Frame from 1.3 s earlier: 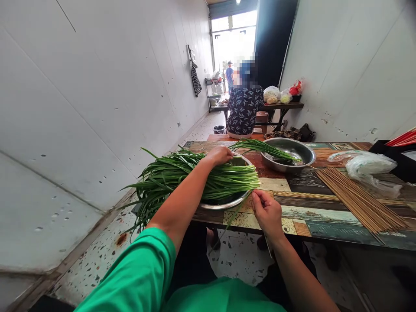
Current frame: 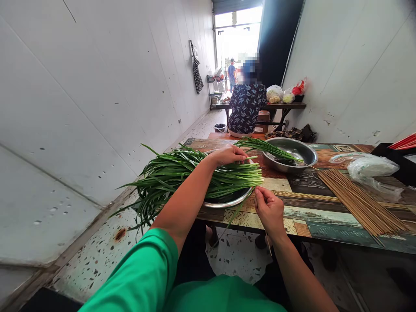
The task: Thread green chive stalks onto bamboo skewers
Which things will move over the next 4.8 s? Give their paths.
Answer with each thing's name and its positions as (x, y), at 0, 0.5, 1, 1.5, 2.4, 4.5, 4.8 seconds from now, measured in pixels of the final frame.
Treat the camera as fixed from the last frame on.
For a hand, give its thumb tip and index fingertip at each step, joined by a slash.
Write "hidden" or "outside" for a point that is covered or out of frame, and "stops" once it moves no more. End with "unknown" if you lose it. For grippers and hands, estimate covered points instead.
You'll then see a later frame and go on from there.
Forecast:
bamboo skewer full of chives: (239, 177) (239, 176) (240, 176) (241, 176) (228, 184) (235, 170) (235, 172)
right hand: (256, 190)/(251, 189) (257, 190)/(251, 189) (256, 190)/(251, 189) (256, 189)/(252, 188) (251, 206)/(245, 198) unknown

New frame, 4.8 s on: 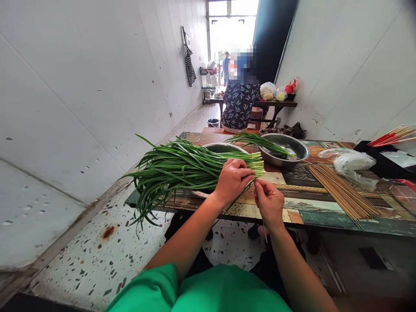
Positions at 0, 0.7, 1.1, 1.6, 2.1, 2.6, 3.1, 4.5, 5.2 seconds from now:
left hand: (255, 175)/(255, 174) (252, 172)/(253, 170) (251, 170)/(253, 168) (249, 169)/(252, 165) (249, 171)/(252, 167) (248, 171)/(252, 168) (248, 171)/(252, 167) (247, 171)/(251, 163) (242, 171)/(249, 164)

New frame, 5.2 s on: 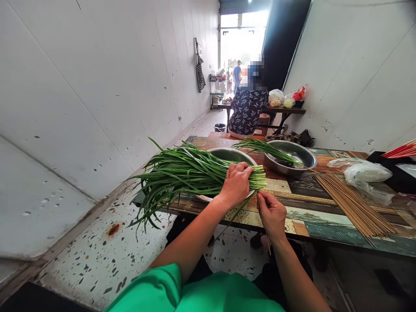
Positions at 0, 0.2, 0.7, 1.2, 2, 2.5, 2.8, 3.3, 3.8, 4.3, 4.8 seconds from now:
bamboo skewer full of chives: (239, 176) (239, 175) (239, 175) (244, 162) (242, 127) (248, 113) (252, 69) (293, 5) (282, 124) (278, 148) (278, 122)
left hand: (247, 177)/(254, 171) (248, 177)/(254, 171) (248, 178)/(255, 171) (257, 185)/(240, 145) (251, 180)/(265, 173) (234, 185)/(229, 168) (234, 186)/(228, 168) (238, 181)/(229, 167) (235, 184)/(229, 169) stops
right hand: (258, 195)/(255, 193) (259, 195)/(255, 193) (258, 195)/(255, 193) (260, 178)/(257, 176) (270, 122)/(268, 126) (283, 105)/(282, 105) (290, 47)/(292, 55) outside (315, 116)/(309, 121) (313, 151)/(310, 154) (303, 104)/(301, 106)

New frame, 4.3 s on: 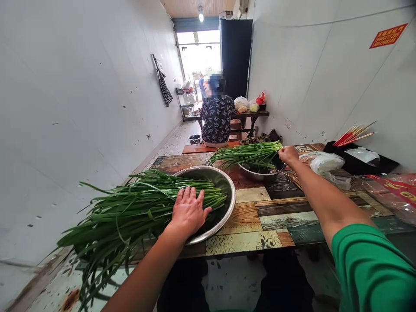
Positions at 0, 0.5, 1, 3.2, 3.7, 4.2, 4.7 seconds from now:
bamboo skewer full of chives: (250, 153) (241, 130) (240, 138) (244, 158) stops
thin bamboo skewer: hidden hidden hidden (281, 189) (243, 235) (243, 221) (239, 214)
green chive stalk: hidden hidden hidden hidden hidden (210, 197) (212, 186)
left hand: (209, 207)/(202, 190) (209, 208)/(202, 191) (209, 208)/(202, 191) (201, 216)/(206, 199) (215, 200)/(213, 191) (218, 191)/(219, 191) (219, 187)/(223, 185)
right hand: (280, 152)/(279, 156) (259, 113)/(259, 115) (260, 129)/(261, 133) (273, 192)/(273, 191) (237, 225)/(236, 219) (239, 225)/(238, 213) (238, 221)/(236, 211)

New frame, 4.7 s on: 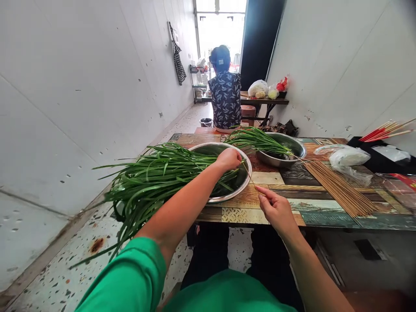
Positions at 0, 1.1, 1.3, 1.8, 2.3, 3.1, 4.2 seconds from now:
thin bamboo skewer: (258, 191) (258, 189) (257, 189) (258, 189) (258, 189) (257, 189) (259, 175)
green chive stalk: (231, 165) (228, 163) (228, 163) (228, 162) (228, 162) (228, 162) (244, 169)
left hand: (238, 166)/(241, 165) (239, 164)/(238, 163) (239, 164)/(238, 163) (239, 163)/(238, 163) (239, 163)/(238, 162) (239, 162)/(238, 163) (249, 151)/(250, 152)
right hand: (258, 196)/(254, 188) (259, 191)/(251, 184) (259, 190)/(251, 184) (259, 190)/(251, 184) (259, 190)/(251, 184) (258, 189)/(249, 184) (256, 168)/(256, 172)

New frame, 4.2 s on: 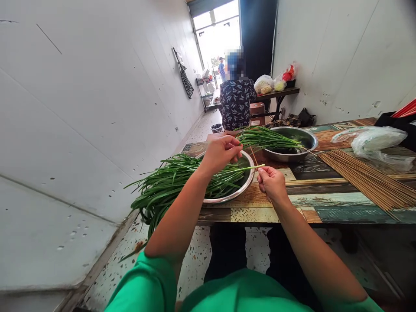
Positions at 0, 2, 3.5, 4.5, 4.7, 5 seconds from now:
thin bamboo skewer: (259, 172) (269, 188) (262, 187) stops
green chive stalk: (244, 169) (247, 180) (238, 179) stops
right hand: (255, 166)/(258, 170) (266, 183)/(264, 185) (253, 179)/(253, 182) stops

